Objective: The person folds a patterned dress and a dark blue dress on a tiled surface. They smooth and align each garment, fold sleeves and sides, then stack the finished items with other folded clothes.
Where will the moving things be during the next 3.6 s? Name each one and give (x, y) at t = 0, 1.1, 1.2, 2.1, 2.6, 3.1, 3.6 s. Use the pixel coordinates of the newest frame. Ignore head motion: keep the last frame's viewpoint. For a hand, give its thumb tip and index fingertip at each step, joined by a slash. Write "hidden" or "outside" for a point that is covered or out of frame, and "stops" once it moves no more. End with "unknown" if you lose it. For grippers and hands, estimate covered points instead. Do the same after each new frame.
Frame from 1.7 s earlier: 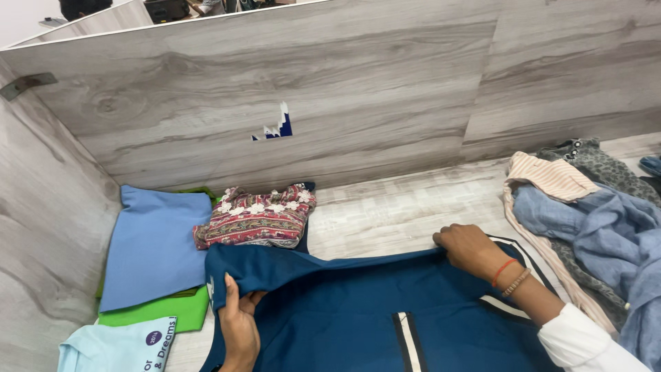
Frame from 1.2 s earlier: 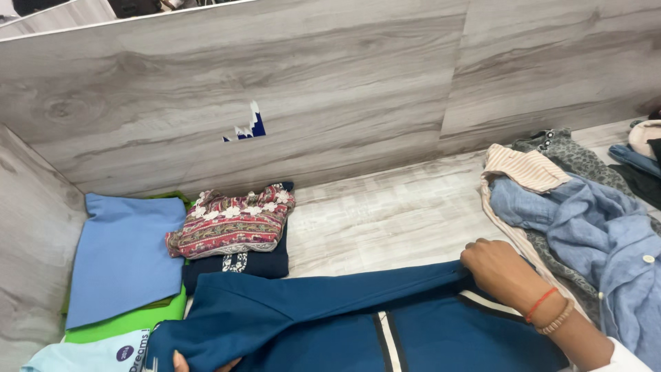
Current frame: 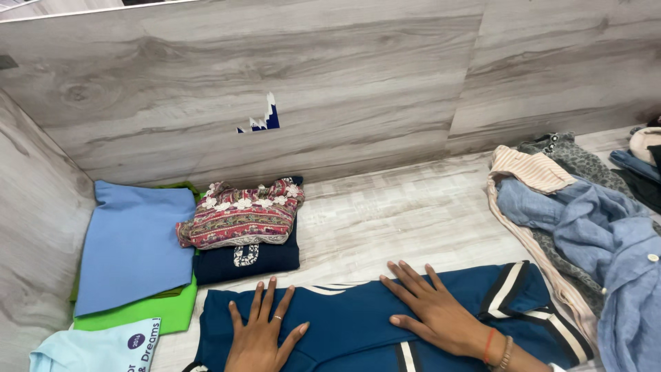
dark blue garment with striped trim and spider logo: (372, 329) (358, 302) (353, 300) (361, 291) (367, 291) (377, 291) (365, 299)
left hand: (306, 326)/(289, 288) (299, 314)/(280, 274) (324, 311)/(310, 268) (352, 307)/(354, 293) (355, 311)/(355, 294) (371, 323)/(371, 281) (297, 325)/(299, 287)
right hand: (391, 321)/(381, 276) (441, 270)/(429, 233) (458, 274)/(437, 233) (483, 240)/(460, 214) (493, 241)/(467, 215) (402, 279)/(404, 240) (420, 244)/(422, 215)

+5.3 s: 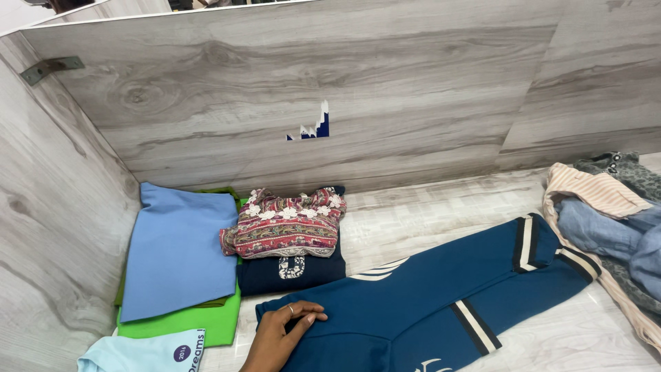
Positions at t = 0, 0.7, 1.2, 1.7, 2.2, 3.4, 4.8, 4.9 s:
dark blue garment with striped trim and spider logo: (418, 308) (417, 303) (442, 286) (416, 308) (435, 282) (413, 309) (419, 299) (422, 299)
left hand: (313, 315)/(321, 306) (322, 349)/(323, 325) (322, 354)/(309, 340) (323, 353)/(309, 342) (324, 341)/(314, 338) (308, 321)/(299, 334) (351, 350)/(328, 298) (352, 352)/(327, 297)
right hand: outside (347, 337)/(359, 284) (377, 280)/(394, 254) (407, 226)/(418, 252) (392, 361)/(342, 323) (418, 285)/(414, 274) (351, 343)/(336, 301) (354, 342)/(339, 300)

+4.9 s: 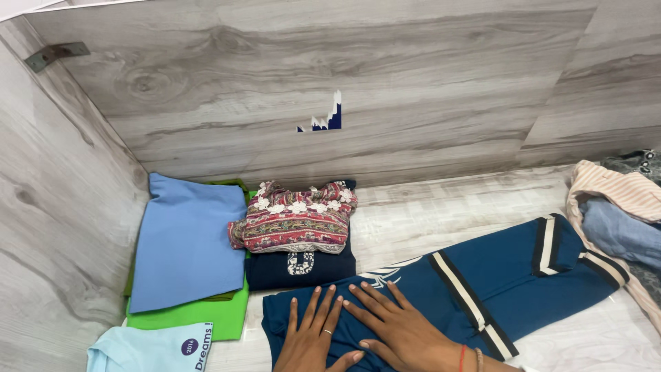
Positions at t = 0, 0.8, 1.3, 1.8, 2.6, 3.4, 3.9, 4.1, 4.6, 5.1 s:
dark blue garment with striped trim and spider logo: (434, 302) (433, 308) (428, 309) (428, 307) (426, 305) (417, 320) (404, 323) (402, 324) (407, 317) (396, 320)
left hand: (360, 353)/(336, 297) (419, 324)/(394, 277) (431, 337)/(413, 290) (431, 337)/(413, 290) (431, 336)/(411, 290) (377, 277)/(398, 272) (406, 307)/(401, 297) (398, 309)/(392, 296) (430, 327)/(417, 276) (439, 348)/(416, 295)
right hand: (363, 344)/(348, 301) (426, 293)/(424, 250) (500, 235)/(517, 213) (524, 232)/(560, 223) (527, 245)/(556, 244) (507, 244)/(487, 215) (432, 305)/(425, 265) (433, 303)/(427, 258) (423, 324)/(415, 274) (450, 276)/(466, 250)

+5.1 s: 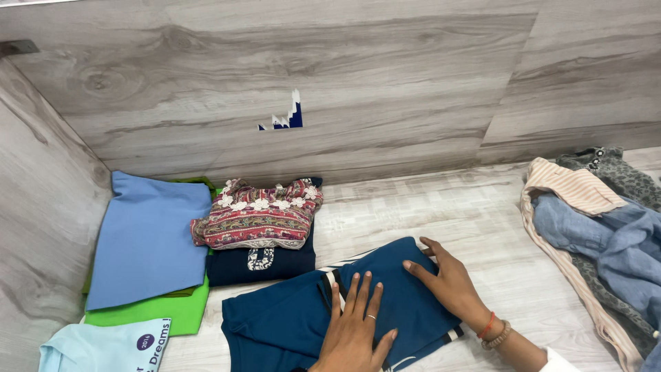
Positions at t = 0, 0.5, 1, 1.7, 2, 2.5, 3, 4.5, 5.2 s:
dark blue garment with striped trim and spider logo: (356, 310) (360, 302) (370, 303) (430, 282) (435, 281) (399, 300) (385, 298) (393, 293) (372, 300)
left hand: (394, 335)/(375, 285) (395, 335)/(399, 298) (402, 342)/(391, 296) (384, 334)/(371, 295) (368, 310)/(368, 290) (356, 289)/(350, 281) (348, 307)/(346, 282) (377, 306)/(357, 264) (328, 262)/(350, 264)
right hand: (409, 266)/(426, 241) (431, 257)/(428, 254) (439, 252)/(446, 261) (498, 235)/(514, 236) (501, 229)/(506, 224) (428, 262)/(428, 232) (399, 288)/(407, 237) (398, 264)/(394, 264) (367, 311)/(358, 267)

